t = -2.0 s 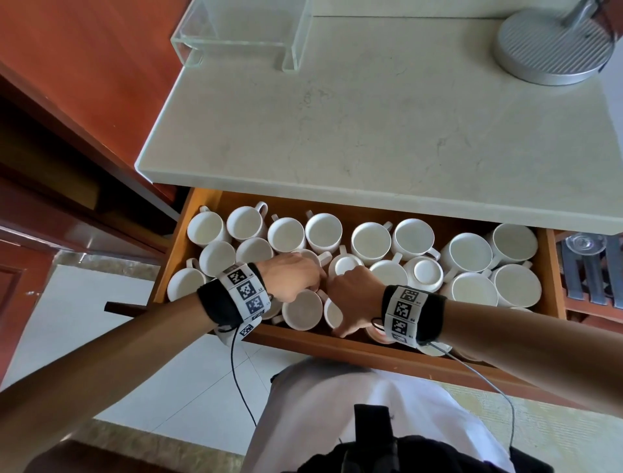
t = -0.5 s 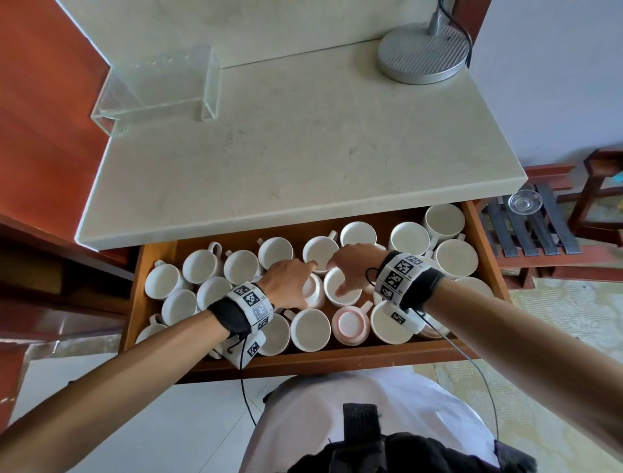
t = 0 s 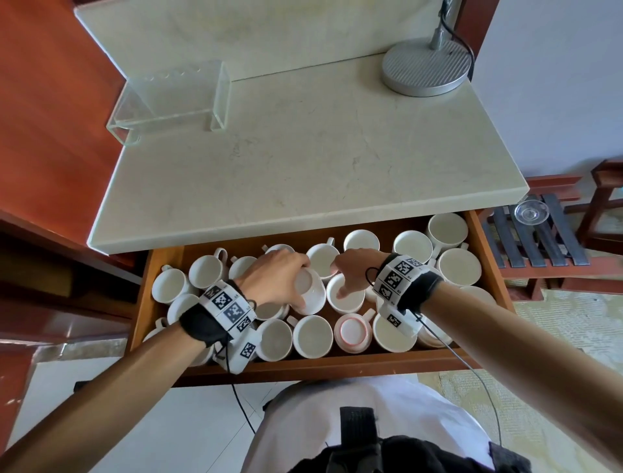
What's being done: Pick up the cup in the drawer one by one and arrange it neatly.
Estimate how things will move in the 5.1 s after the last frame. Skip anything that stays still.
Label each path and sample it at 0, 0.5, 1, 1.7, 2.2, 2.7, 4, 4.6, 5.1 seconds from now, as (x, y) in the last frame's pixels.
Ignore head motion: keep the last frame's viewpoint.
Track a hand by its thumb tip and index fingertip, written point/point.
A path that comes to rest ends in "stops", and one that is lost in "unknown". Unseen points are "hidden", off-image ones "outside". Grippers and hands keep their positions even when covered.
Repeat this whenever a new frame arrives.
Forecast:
white mug: (308, 290) (317, 254) (308, 215) (294, 224) (300, 282) (296, 295) (309, 300) stops
white mug: (372, 279) (372, 279) (372, 279) (372, 279) (372, 279) (372, 279) (372, 279) (379, 281) (380, 250)
left hand: (305, 309)/(305, 272) (322, 279)/(313, 232) (302, 245)/(285, 197) (302, 259)/(281, 210) (280, 306)/(279, 280) (272, 309)/(266, 291) (300, 282)/(307, 266) (342, 284)/(347, 261) (373, 289)/(364, 237)
right hand: (336, 296)/(337, 271) (311, 224)/(310, 236) (316, 179)/(303, 202) (301, 250)/(290, 202) (290, 301)/(306, 262) (288, 311)/(300, 275) (347, 284)/(337, 258) (382, 279)/(364, 259) (388, 263)/(377, 225)

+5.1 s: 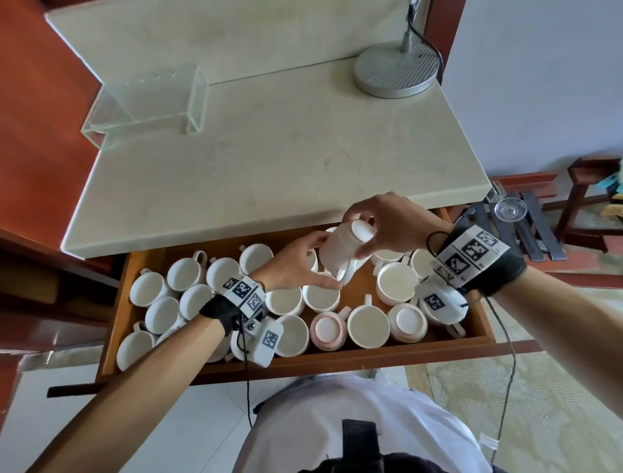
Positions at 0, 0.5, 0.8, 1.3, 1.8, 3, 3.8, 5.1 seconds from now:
white mug: (346, 248) (312, 234) (300, 241) (319, 253) (327, 243) (336, 255) (345, 269) (356, 279)
left hand: (342, 287)/(336, 236) (303, 251)/(294, 225) (315, 262)/(290, 203) (321, 284)/(316, 206) (318, 291)/(305, 220) (350, 287)/(333, 242) (322, 318)/(325, 306) (322, 353)/(329, 327)
right hand: (355, 260)/(345, 223) (337, 250)/(328, 214) (325, 267)/(316, 206) (315, 245)/(316, 238) (330, 236)/(322, 227) (328, 275)/(347, 242) (338, 286)/(353, 251) (365, 304)/(355, 263)

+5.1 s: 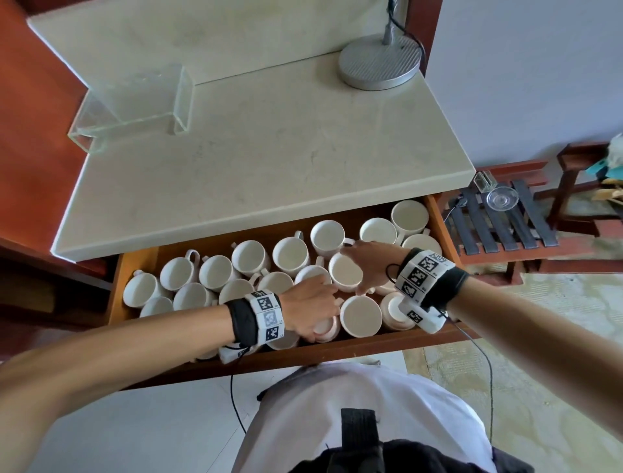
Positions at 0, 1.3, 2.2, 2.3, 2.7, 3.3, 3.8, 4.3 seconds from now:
pinkish mug: (325, 325) (309, 242) (266, 223) (271, 222) (285, 250) (303, 306) (309, 320) (311, 321)
left hand: (316, 344)/(322, 319) (303, 273)/(299, 220) (280, 261)/(249, 180) (284, 256)/(254, 184) (296, 286)/(274, 221) (277, 325)/(272, 309) (275, 322)/(274, 311) (287, 307)/(271, 312)
right hand: (357, 294)/(346, 254) (316, 218)/(309, 229) (252, 233)/(284, 195) (261, 238)/(286, 197) (283, 277)/(289, 228) (304, 330)/(296, 282) (312, 345)/(301, 298) (319, 343)/(300, 300)

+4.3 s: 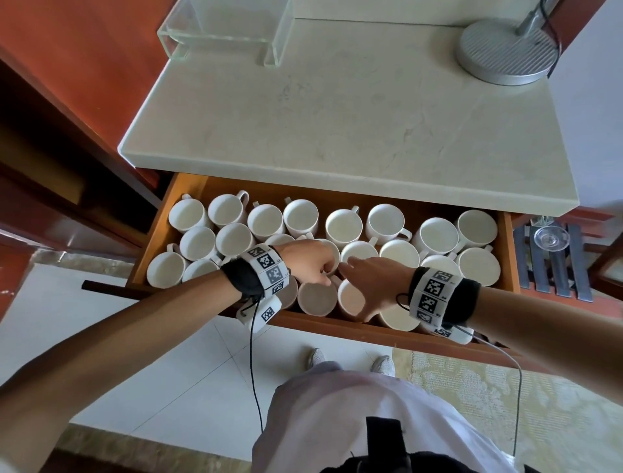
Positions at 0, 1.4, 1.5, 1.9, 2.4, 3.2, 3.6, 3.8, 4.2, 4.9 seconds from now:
white mug: hidden (455, 320) (458, 322) (463, 325) (469, 326) (475, 326) (478, 328) (480, 327) (481, 326) (491, 323)
left hand: (332, 277)/(316, 277) (438, 325)/(443, 307) (442, 332)/(445, 306) (439, 335)/(440, 308) (437, 336)/(443, 312) (446, 333)/(451, 304) (452, 332)/(455, 305) (456, 332)/(459, 303) (455, 331)/(458, 304) (466, 329)/(466, 302)
right hand: (357, 322)/(345, 275) (501, 321)/(486, 283) (503, 318)/(490, 280) (502, 305)/(490, 268) (495, 286)/(496, 267) (503, 272)/(500, 251) (498, 272)/(494, 251) (499, 272)/(495, 251) (493, 311)/(483, 296) (493, 310)/(485, 293)

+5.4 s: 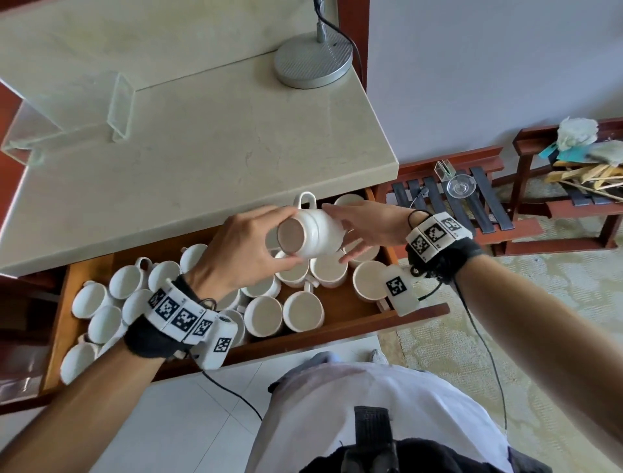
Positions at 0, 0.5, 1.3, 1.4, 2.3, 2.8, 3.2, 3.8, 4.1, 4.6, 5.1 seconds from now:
white mug: (310, 233) (271, 215) (312, 216) (312, 219) (333, 291) (331, 299) (333, 300) (340, 302) stops
wide white mug: (363, 253) (363, 253) (363, 253) (363, 253) (363, 253) (363, 253) (363, 253) (363, 253) (363, 253) (355, 242) (353, 234)
left hand: (301, 260)/(295, 214) (261, 249)/(239, 202) (310, 247)/(310, 194) (309, 252)/(314, 208) (296, 297)/(292, 290) (292, 300)/(286, 296) (291, 294)/(283, 295) (292, 286)/(285, 293) (286, 285)/(292, 291) (305, 272)/(317, 252) (325, 274)/(321, 261)
right hand: (321, 210)/(317, 229) (276, 208)/(273, 203) (307, 249)/(310, 191) (306, 252)/(309, 194) (329, 313)/(330, 272) (330, 317)/(325, 279) (330, 322)/(324, 279) (337, 294)/(325, 274) (343, 278)/(331, 276) (367, 264)/(358, 251) (362, 244)/(359, 241)

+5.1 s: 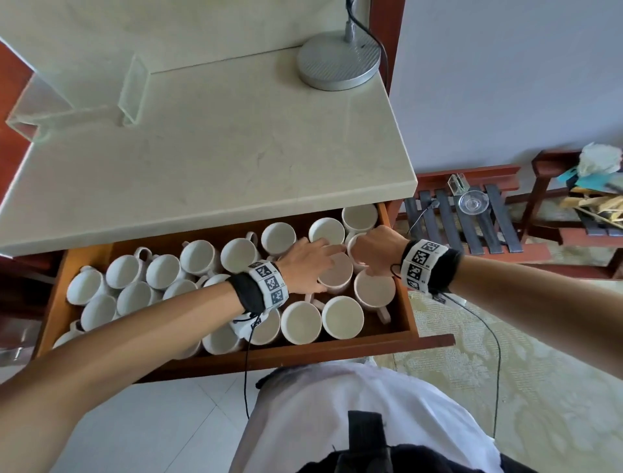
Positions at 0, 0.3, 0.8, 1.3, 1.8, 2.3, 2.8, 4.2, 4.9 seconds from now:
white mug: (343, 318) (343, 318) (343, 318) (343, 318) (343, 318) (343, 318) (343, 318) (319, 278) (334, 304)
left hand: (328, 287)/(326, 271) (326, 274)/(329, 259) (363, 291)/(355, 291) (374, 314)/(367, 318) (337, 300)/(327, 293) (336, 293)/(332, 296) (335, 289)/(327, 296) (302, 260)/(291, 271) (290, 305)/(281, 306)
right hand: (371, 261)/(368, 257) (371, 254)/(362, 241) (391, 251)/(386, 241) (394, 259)/(388, 249) (372, 277)/(365, 269) (372, 269)/(363, 271) (374, 267)/(367, 272) (327, 250)/(311, 251) (327, 283)/(316, 281)

